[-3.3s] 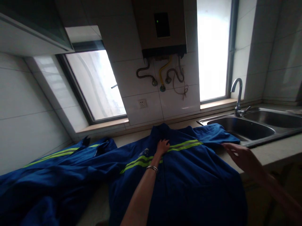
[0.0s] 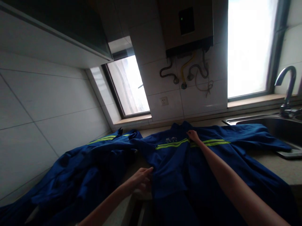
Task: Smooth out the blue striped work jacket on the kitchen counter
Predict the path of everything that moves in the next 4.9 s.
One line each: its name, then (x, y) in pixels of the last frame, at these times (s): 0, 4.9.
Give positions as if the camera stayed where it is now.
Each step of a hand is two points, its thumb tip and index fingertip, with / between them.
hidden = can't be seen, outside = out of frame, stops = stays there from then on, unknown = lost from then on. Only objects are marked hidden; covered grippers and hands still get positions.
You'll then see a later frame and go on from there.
left hand: (153, 166)/(154, 173) (143, 142)/(145, 143)
right hand: (188, 133)/(187, 133) (186, 139)/(187, 134)

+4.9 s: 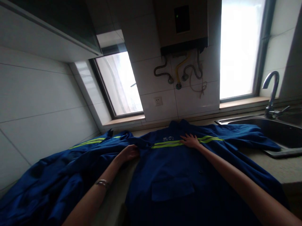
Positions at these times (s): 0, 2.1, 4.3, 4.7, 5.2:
left hand: (135, 146)/(138, 147) (170, 174)/(174, 169) unknown

